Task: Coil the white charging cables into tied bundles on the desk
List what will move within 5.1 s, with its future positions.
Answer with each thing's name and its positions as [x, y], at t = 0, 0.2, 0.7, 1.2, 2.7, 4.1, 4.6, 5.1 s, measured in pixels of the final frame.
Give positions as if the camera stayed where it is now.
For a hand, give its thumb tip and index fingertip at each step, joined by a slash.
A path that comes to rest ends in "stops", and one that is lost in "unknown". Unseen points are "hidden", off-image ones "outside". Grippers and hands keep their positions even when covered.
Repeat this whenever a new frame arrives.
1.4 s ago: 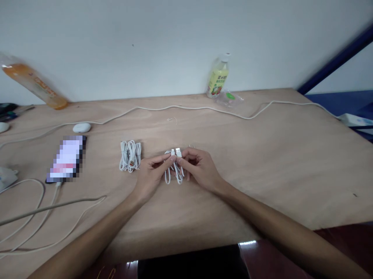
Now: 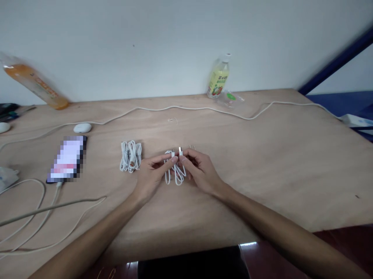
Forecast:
white USB charging cable: [175, 167] [176, 167] [176, 166] [175, 166] [174, 167] [174, 157] [180, 164] [176, 164]
left hand: [181, 159]/[179, 154] [180, 157]/[181, 154] [178, 155]/[183, 154] [175, 154]/[182, 154] [177, 154]/[182, 161] [167, 145]/[173, 150] [180, 156]/[178, 163] [172, 150]/[169, 158]
right hand: [176, 156]/[180, 166] [178, 155]/[180, 166] [178, 153]/[176, 166] [178, 152]/[177, 166] [176, 156]/[176, 168] [184, 156]/[197, 161] [189, 153]/[198, 154] [185, 149]/[182, 151]

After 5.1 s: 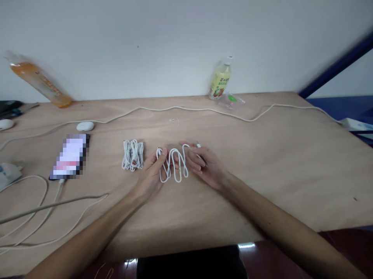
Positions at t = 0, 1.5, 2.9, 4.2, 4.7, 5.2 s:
left hand: [174, 149]/[170, 157] [175, 154]/[183, 144] [163, 147]/[177, 143] [185, 162]/[184, 154] [183, 156]/[189, 151] [184, 158]/[191, 147]
right hand: [186, 149]/[183, 151] [182, 151]/[184, 166] [181, 152]/[191, 159] [173, 158]/[175, 155] [172, 163]/[177, 162] [173, 161]/[181, 166]

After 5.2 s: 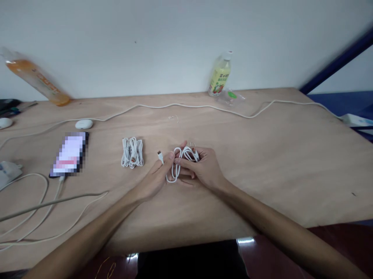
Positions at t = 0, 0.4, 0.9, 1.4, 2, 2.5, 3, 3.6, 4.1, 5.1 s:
white USB charging cable: [178, 161] [179, 159] [177, 151] [177, 150] [176, 148] [175, 148] [175, 148] [176, 150] stops
left hand: [183, 155]/[190, 144] [188, 164]/[192, 145] [178, 150]/[186, 149] [172, 148]/[181, 144] [171, 148]/[180, 139] [169, 147]/[178, 139] [169, 147]/[178, 138] [173, 151]/[178, 133] [171, 150]/[177, 133] [172, 149]/[182, 139]
right hand: [172, 158]/[180, 163] [175, 152]/[184, 162] [186, 140]/[182, 154] [188, 139]/[187, 152] [193, 134]/[185, 145] [191, 141]/[184, 144] [187, 140]/[182, 143] [186, 141]/[185, 148] [184, 143]/[186, 150] [182, 146]/[181, 149]

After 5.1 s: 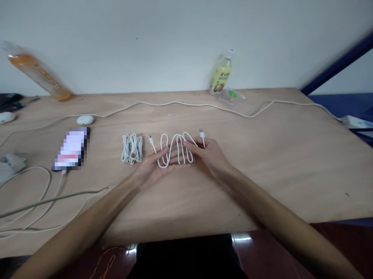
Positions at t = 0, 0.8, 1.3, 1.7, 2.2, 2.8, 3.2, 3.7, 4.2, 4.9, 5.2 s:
left hand: [171, 146]/[181, 136] [175, 154]/[183, 138] [172, 151]/[180, 135] [170, 151]/[178, 134] [170, 151]/[176, 132] [169, 150]/[177, 132] [168, 148]/[174, 132] [167, 147]/[170, 132] [168, 149]/[173, 133] [169, 149]/[180, 138] [169, 147]/[179, 138]
right hand: [180, 143]/[180, 146] [186, 146]/[184, 148] [190, 140]/[189, 148] [194, 138]/[191, 145] [199, 138]/[194, 146] [192, 141]/[186, 143] [194, 142]/[186, 142] [201, 151]/[191, 142] [190, 144]/[189, 148] [189, 142]/[190, 148] [193, 139]/[189, 146]

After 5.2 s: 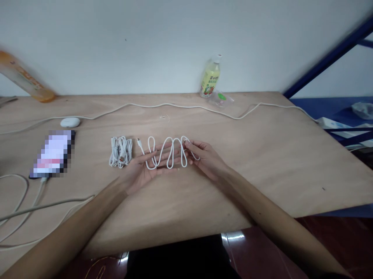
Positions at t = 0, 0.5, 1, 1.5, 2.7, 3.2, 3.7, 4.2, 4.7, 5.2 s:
left hand: [160, 150]/[171, 140] [158, 150]/[169, 140] [158, 149]/[167, 137] [158, 149]/[167, 135] [161, 152]/[171, 139] [159, 148]/[167, 136] [156, 147]/[165, 135] [158, 148]/[167, 135] [158, 147]/[171, 138] [159, 147]/[171, 138]
right hand: [183, 142]/[180, 149] [183, 143]/[179, 134] [179, 146]/[184, 151] [182, 144]/[178, 149] [182, 145]/[173, 149] [182, 143]/[173, 147] [183, 141]/[176, 143] [191, 135]/[184, 143] [185, 140]/[179, 141] [181, 144]/[180, 149]

